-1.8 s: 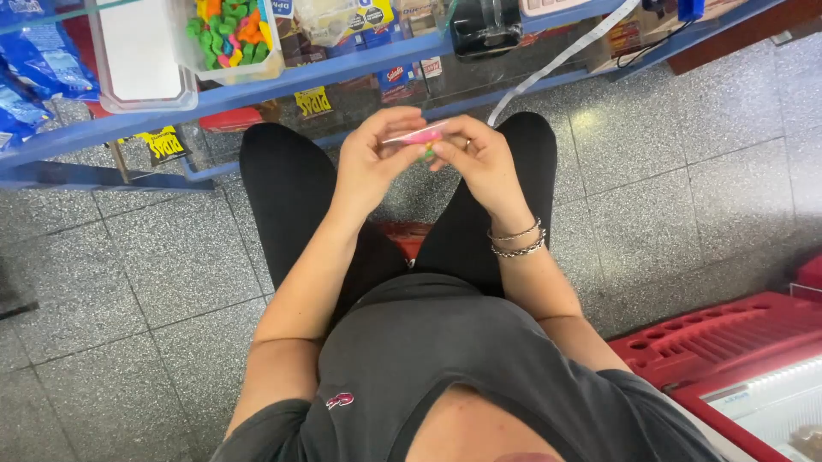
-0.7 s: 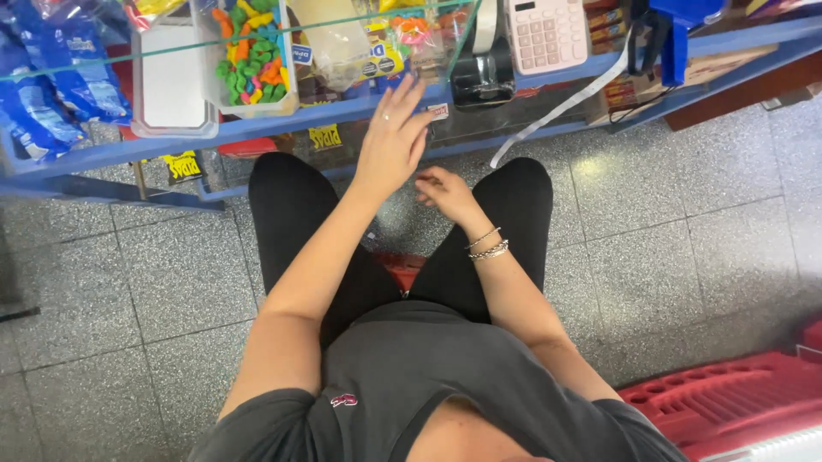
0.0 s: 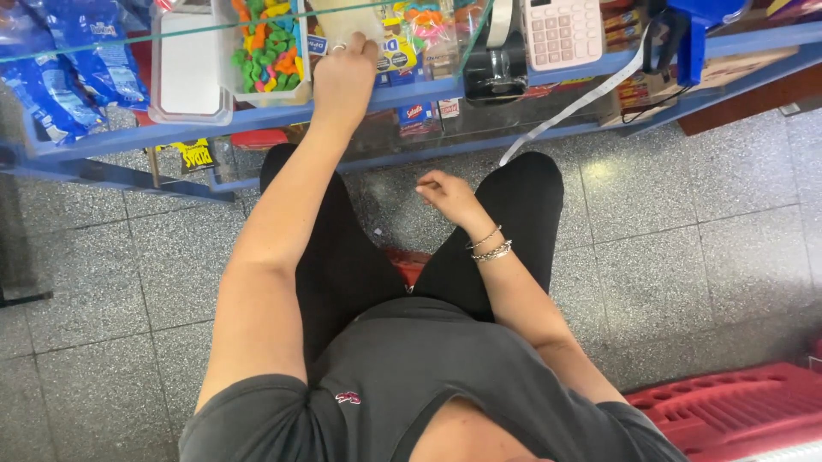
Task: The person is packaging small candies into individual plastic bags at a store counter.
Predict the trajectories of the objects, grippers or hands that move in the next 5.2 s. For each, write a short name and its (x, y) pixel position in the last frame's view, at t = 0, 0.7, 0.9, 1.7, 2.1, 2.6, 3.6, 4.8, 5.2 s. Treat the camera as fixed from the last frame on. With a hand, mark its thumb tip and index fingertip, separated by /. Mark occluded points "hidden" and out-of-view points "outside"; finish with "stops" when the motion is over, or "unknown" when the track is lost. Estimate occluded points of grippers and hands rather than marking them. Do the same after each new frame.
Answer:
small clear plastic bag: hidden (347, 12) (357, 27) (405, 140) (408, 161) (413, 150) (408, 162) (403, 151) (424, 151)
left hand: (358, 64)/(363, 49) (351, 44)/(358, 42) (367, 64)/(373, 61) (380, 144)/(375, 157) (383, 153)/(383, 157) (398, 162)/(388, 164) (391, 152)/(393, 136) (391, 148)/(393, 151) (408, 161)/(421, 152)
right hand: (419, 189)/(417, 185) (411, 195)/(410, 188) (416, 184)/(412, 174) (444, 109)/(438, 136) (435, 140)/(434, 150) (442, 141)/(445, 158) (449, 138)/(431, 136) (430, 155)/(431, 135) (450, 136)/(442, 136)

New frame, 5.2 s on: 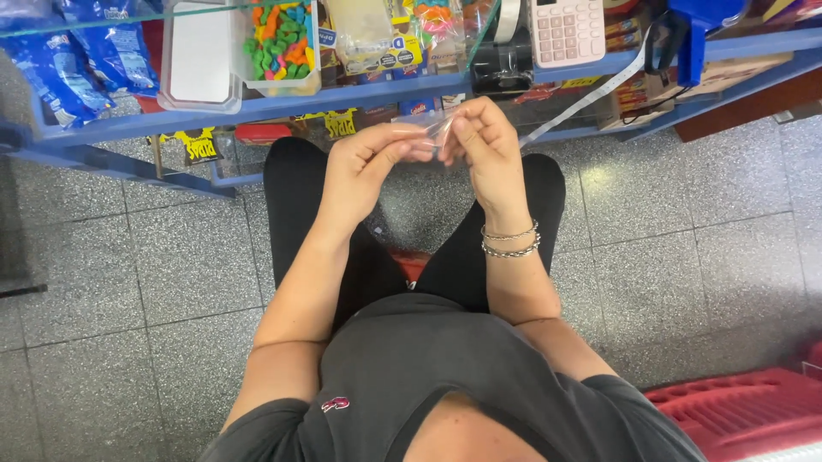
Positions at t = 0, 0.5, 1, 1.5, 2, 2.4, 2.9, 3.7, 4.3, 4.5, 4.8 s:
small clear plastic bag: (430, 132) (431, 129) (397, 123) (414, 134) (401, 125) (391, 127) (397, 113) (418, 135) (405, 135) (404, 153) (390, 156)
left hand: (415, 141)/(428, 132) (417, 146)/(424, 136) (418, 137)/(403, 141) (410, 139)/(402, 139) (401, 139)/(400, 134) (389, 126)/(386, 123) (395, 125)/(396, 125) (409, 125)/(414, 118) (402, 178)/(403, 95) (416, 192)/(422, 106) (411, 177)/(417, 114)
right hand: (456, 119)/(448, 119) (443, 129)/(452, 102) (400, 149)/(411, 134) (435, 126)/(428, 133) (404, 162)/(387, 151) (390, 157)/(387, 148) (400, 154)/(402, 144) (422, 161)/(413, 158) (416, 157)/(410, 155) (420, 168)/(404, 171) (403, 165)/(398, 158)

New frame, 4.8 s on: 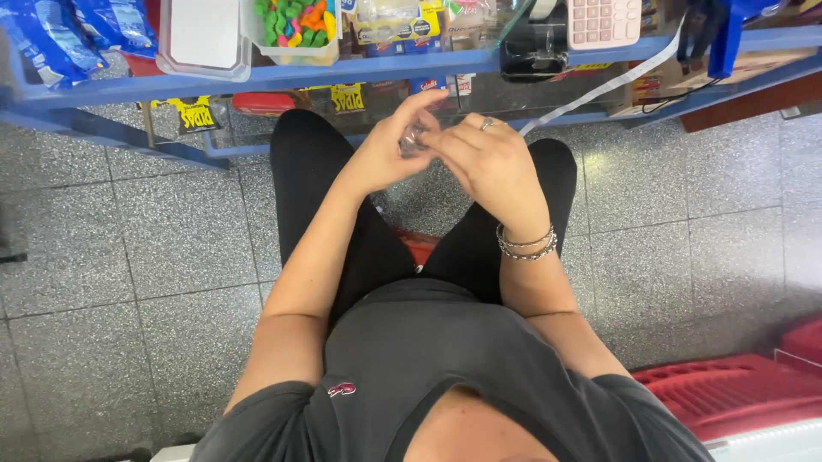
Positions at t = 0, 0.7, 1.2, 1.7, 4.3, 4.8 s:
small clear plastic bag: (415, 139) (436, 132) (464, 123) (441, 120) (438, 125) (435, 123)
left hand: (432, 161)/(445, 94) (466, 149)/(456, 97) (372, 72)/(371, 48) unknown
right hand: (431, 150)/(425, 142) (461, 112)/(431, 115) (471, 111)/(466, 113) (455, 119)/(449, 123) (460, 119)/(446, 117) (457, 119)/(444, 115)

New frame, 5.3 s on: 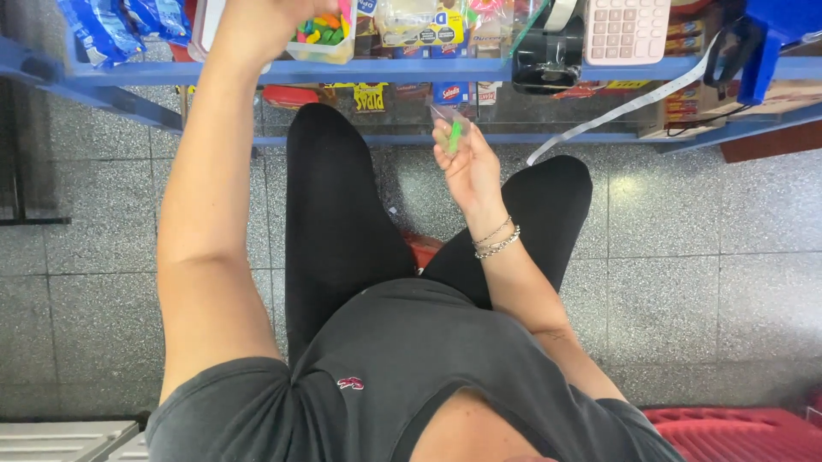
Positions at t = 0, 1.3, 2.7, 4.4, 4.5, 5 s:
small clear plastic bag: (451, 130) (453, 126) (465, 127) (453, 108) stops
green gummy candy: (453, 137) (458, 131) (473, 131) (451, 129) stops
left hand: (350, 8)/outside (335, 85)/(344, 84) (467, 145)/(459, 117) unknown
right hand: (470, 124)/(458, 121) (476, 124)/(464, 120) (484, 117)/(467, 111) (464, 121)/(459, 104) (466, 121)/(462, 102) (464, 120)/(464, 110)

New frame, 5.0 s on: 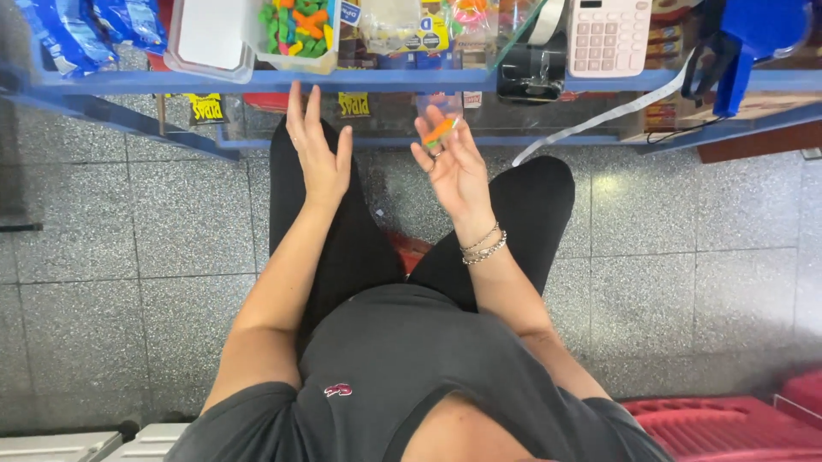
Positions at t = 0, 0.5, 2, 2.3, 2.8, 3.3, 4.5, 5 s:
left hand: (347, 126)/(318, 90) (352, 134)/(349, 111) (378, 144)/(382, 136) (406, 182)/(409, 180) unknown
right hand: (449, 134)/(450, 124) (448, 138)/(446, 122) (452, 134)/(454, 115) (444, 136)/(446, 119) (434, 141)/(434, 125) stops

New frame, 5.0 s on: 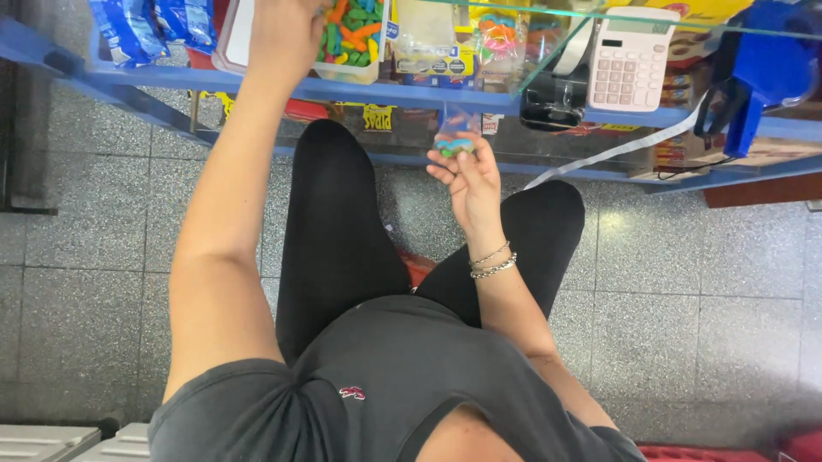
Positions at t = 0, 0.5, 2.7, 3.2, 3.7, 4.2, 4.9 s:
pink gummy candy: hidden hidden hidden hidden hidden (451, 121) (448, 142)

